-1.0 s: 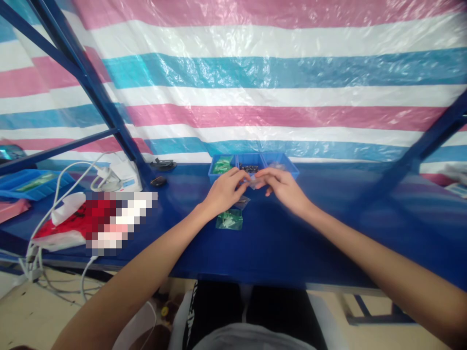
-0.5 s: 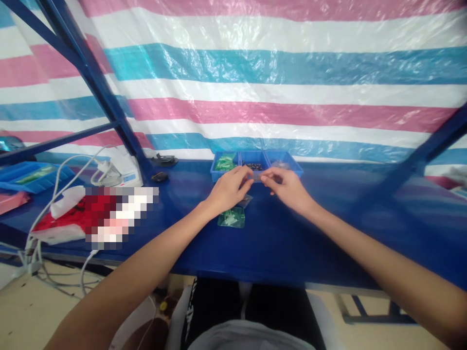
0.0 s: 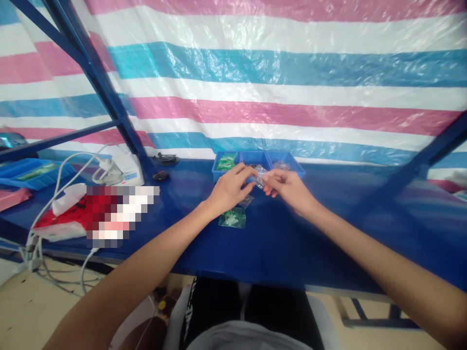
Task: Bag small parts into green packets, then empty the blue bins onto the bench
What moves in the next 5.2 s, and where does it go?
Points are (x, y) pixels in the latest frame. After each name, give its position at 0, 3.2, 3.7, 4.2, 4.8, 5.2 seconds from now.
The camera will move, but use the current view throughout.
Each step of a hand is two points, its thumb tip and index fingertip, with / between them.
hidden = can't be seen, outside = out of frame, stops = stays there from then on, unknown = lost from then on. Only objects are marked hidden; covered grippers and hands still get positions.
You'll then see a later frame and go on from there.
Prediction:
right hand: (260, 176)/(264, 182) (277, 170)/(274, 173) (272, 175)/(269, 178) (253, 201)/(240, 201) (254, 204)/(251, 207) (256, 201)/(250, 207)

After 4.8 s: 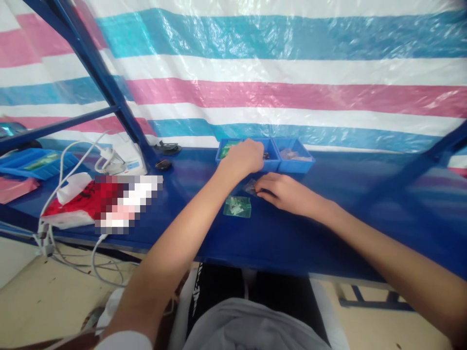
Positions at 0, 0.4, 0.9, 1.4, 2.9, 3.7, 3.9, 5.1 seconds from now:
small clear packet: (251, 188) (250, 187) (259, 179) (258, 179) (261, 179) (261, 171) (262, 173) (266, 173)
left hand: (261, 163)/(256, 165) (249, 177)/(252, 181) (252, 182)/(255, 179) (253, 177)/(253, 182) (257, 184)/(262, 179) (256, 176)/(259, 175) (258, 173)/(258, 174) (260, 177)/(262, 173)
right hand: (259, 193)/(256, 197) (261, 190)/(255, 196) (264, 177)/(265, 180) (260, 181)/(262, 180) (263, 180)/(267, 172) (270, 176)/(264, 173) (265, 176)/(263, 176) (264, 172)/(267, 174)

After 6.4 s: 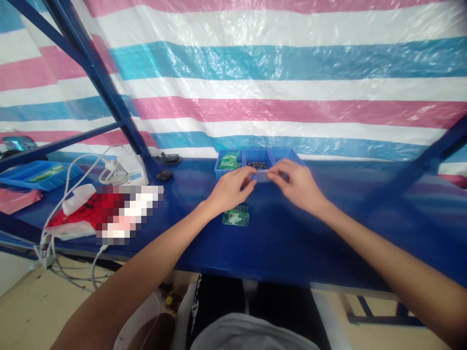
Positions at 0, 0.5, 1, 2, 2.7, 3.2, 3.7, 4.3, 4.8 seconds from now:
small clear packet: (262, 176) (296, 157) hidden hidden hidden hidden hidden hidden hidden
green packet of small parts: (236, 216) (236, 216) (236, 216) (253, 194) (258, 187) (256, 189) (255, 191) (260, 188) (259, 182)
left hand: (254, 182)/(257, 176) (250, 184)/(255, 182) (241, 190)/(242, 191) (251, 202)/(249, 191) (256, 188)/(254, 188) (256, 188)/(255, 185) (256, 183)/(255, 186) (255, 193)/(261, 181) (256, 183)/(256, 184)
right hand: (271, 173)/(270, 178) (294, 157)/(290, 154) (245, 226)/(241, 214) (262, 199)/(255, 194) (263, 186)/(260, 192) (262, 185)/(260, 193) (259, 188)/(258, 193) (262, 183)/(266, 189) (264, 174)/(265, 187)

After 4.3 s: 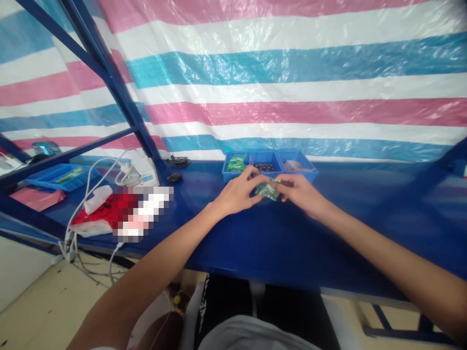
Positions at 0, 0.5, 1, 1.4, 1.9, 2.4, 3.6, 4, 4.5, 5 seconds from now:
green packet of small parts: (267, 190) (266, 184) (268, 182) (266, 182) (266, 185) (266, 184) (265, 180) stops
left hand: (263, 195)/(269, 183) (264, 185)/(263, 185) (263, 182)/(264, 185) (261, 181)/(260, 185) (263, 185)/(256, 190) (262, 184)/(259, 188) (259, 182)/(263, 181) (263, 189)/(266, 170) (261, 188)/(268, 177) (261, 181)/(262, 177)
right hand: (269, 184)/(273, 191) (272, 176)/(273, 189) (271, 182)/(273, 187) (271, 182)/(276, 189) (272, 181)/(269, 181) (275, 180)/(274, 185) (269, 181)/(269, 181) (267, 181)/(272, 190) stops

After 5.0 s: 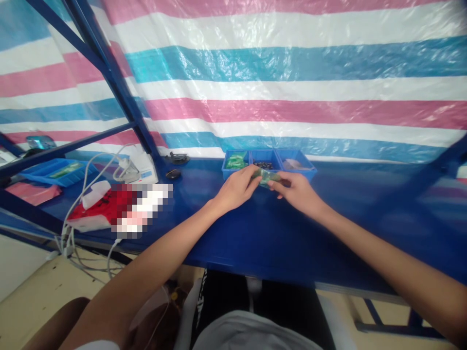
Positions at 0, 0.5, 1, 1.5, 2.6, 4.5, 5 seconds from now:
green packet of small parts: (266, 177) (266, 181) (265, 175) (264, 173) (236, 162) hidden hidden
left hand: (261, 178)/(262, 175) (261, 190)/(268, 174) (262, 180)/(266, 178) (260, 182)/(262, 161) (228, 163)/(232, 159) unknown
right hand: (266, 181)/(269, 187) (265, 181)/(268, 188) (268, 175)/(266, 183) (270, 176)/(270, 176) (240, 162)/(235, 161) (266, 201)/(258, 203) (272, 196)/(264, 200)

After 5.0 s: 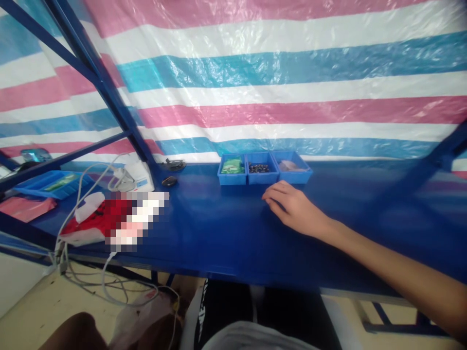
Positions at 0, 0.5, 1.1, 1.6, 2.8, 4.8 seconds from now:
blue bin of green packets: (233, 169) (233, 169) (233, 169) (233, 169) (232, 177) (254, 196)
right hand: (269, 199)/(262, 204) (272, 196)/(264, 197) (272, 197)/(266, 192) (274, 194)/(267, 184) (265, 203)/(249, 184) (266, 201)/(260, 180)

